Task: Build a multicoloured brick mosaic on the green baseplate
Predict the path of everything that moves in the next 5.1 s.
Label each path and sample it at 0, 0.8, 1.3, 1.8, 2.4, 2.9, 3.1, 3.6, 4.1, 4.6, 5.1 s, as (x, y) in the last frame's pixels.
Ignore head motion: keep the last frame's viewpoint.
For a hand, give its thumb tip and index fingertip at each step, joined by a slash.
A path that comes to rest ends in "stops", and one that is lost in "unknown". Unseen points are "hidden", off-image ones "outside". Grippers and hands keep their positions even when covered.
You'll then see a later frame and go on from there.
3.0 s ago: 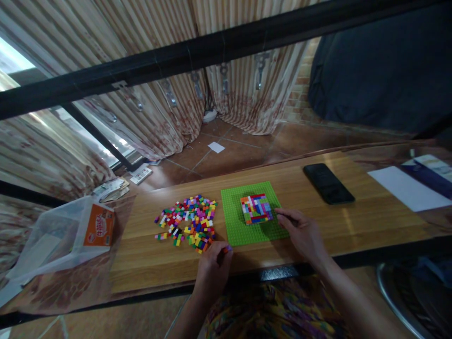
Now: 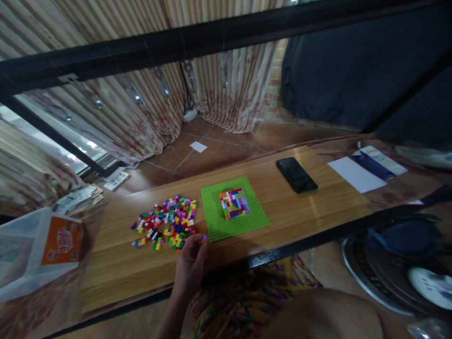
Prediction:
small purple brick: (206, 238) (208, 239) (211, 240) (208, 246) (248, 212) (247, 206) (247, 206) (246, 207) (249, 207) (245, 204) (245, 203)
left hand: (208, 242)/(206, 240) (209, 243)/(207, 238) (207, 243)/(209, 239) (207, 248)/(208, 251) stops

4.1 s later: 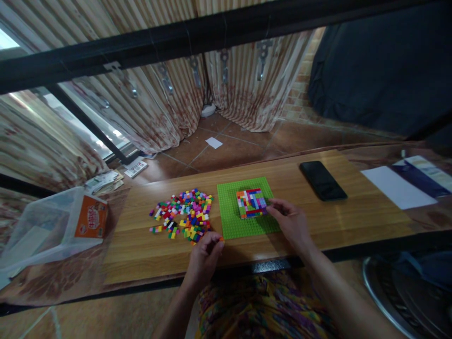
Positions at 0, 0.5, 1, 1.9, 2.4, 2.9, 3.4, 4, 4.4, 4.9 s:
small orange brick: (222, 239) (222, 240) (221, 240) (211, 226) (226, 217) (253, 207) (252, 208) (254, 207) hidden hidden
left hand: (222, 242)/(222, 246) (222, 243)/(222, 245) (222, 243)/(222, 245) (209, 229)/(213, 228) (226, 220)/(228, 220) (253, 209)/(251, 212) (254, 208)/(251, 210) (255, 207)/(252, 210) (252, 210)/(251, 210) (248, 240)/(252, 233)
right hand: (267, 206)/(267, 201) (262, 202)/(264, 201) (260, 203)/(262, 202) (287, 206)/(284, 206) (285, 208)/(282, 206) (283, 208)/(279, 207) (283, 208)/(279, 207) (277, 212)/(270, 209) (276, 213)/(271, 210) (264, 230)/(261, 226)

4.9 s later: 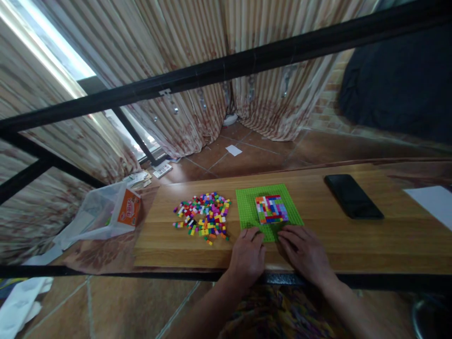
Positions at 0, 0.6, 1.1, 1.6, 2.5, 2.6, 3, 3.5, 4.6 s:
small yellow brick: hidden hidden (204, 233) (241, 238) (219, 240) (218, 241) (223, 235) (250, 217) (267, 204)
left hand: (264, 247)/(269, 240) (207, 231)/(210, 223) (214, 226)/(214, 221) (245, 243)/(243, 239) (223, 243)/(222, 235) (221, 243)/(220, 238) (226, 237)/(223, 236) (248, 219)/(251, 218) (267, 207)/(270, 210)
right hand: (281, 239)/(278, 235) (277, 241)/(277, 240) (277, 240)/(276, 239) (258, 241)/(255, 235) (235, 230)/(232, 236) (234, 228)/(231, 233) (243, 229)/(237, 230) (295, 232)/(290, 229) (296, 225)/(292, 222)

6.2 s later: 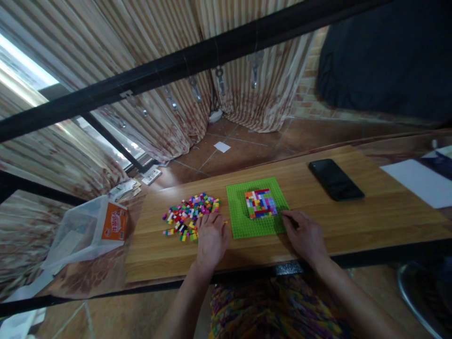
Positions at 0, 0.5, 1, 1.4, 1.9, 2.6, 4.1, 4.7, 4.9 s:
left hand: (224, 224)/(228, 224) (251, 206)/(256, 203) (258, 203)/(261, 201) (257, 202)/(261, 203) (255, 203)/(258, 200) (259, 205)/(263, 204) (252, 206)/(255, 207) (255, 203)/(257, 204) (256, 203)/(258, 207)

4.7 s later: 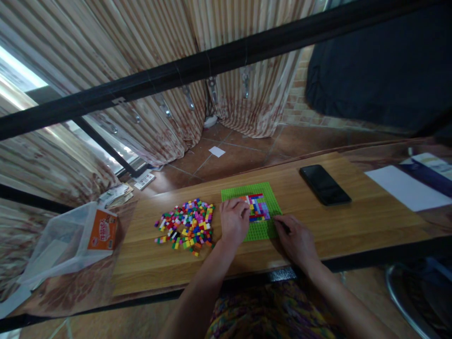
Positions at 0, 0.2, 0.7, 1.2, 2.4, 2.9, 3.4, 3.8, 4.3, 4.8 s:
small dark green brick: hidden hidden hidden hidden (206, 232) (239, 220) (248, 218) (254, 216) stops
left hand: (249, 209)/(251, 210) (249, 209)/(252, 212) (250, 215)/(254, 212) (211, 230)/(214, 222) (205, 236)/(206, 233) (241, 224)/(242, 220) (246, 221)/(252, 215) (254, 218)/(259, 218) (252, 220)/(254, 214) (251, 212)/(250, 213)
right hand: (276, 222)/(272, 221) (276, 222)/(272, 220) (276, 223)/(272, 221) (269, 234)/(265, 231) (255, 244)/(255, 246) stops

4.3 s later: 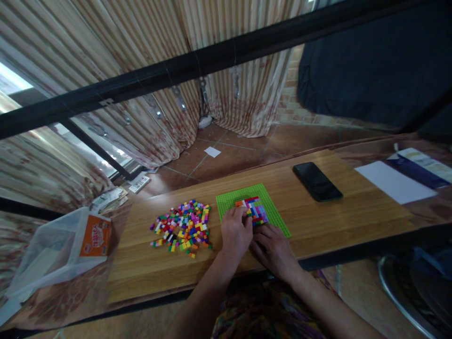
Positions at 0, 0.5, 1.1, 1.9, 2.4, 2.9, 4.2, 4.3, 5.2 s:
small green brick: hidden hidden hidden hidden (191, 214) (195, 222) (217, 221) (223, 221) (245, 216)
left hand: (247, 219)/(250, 213) (247, 212)/(245, 213) (248, 212)/(248, 217) (200, 215)/(199, 215) (197, 214)/(198, 215) (200, 220)/(202, 217) (215, 219)/(220, 219) (223, 222)/(224, 219) (243, 218)/(248, 215)

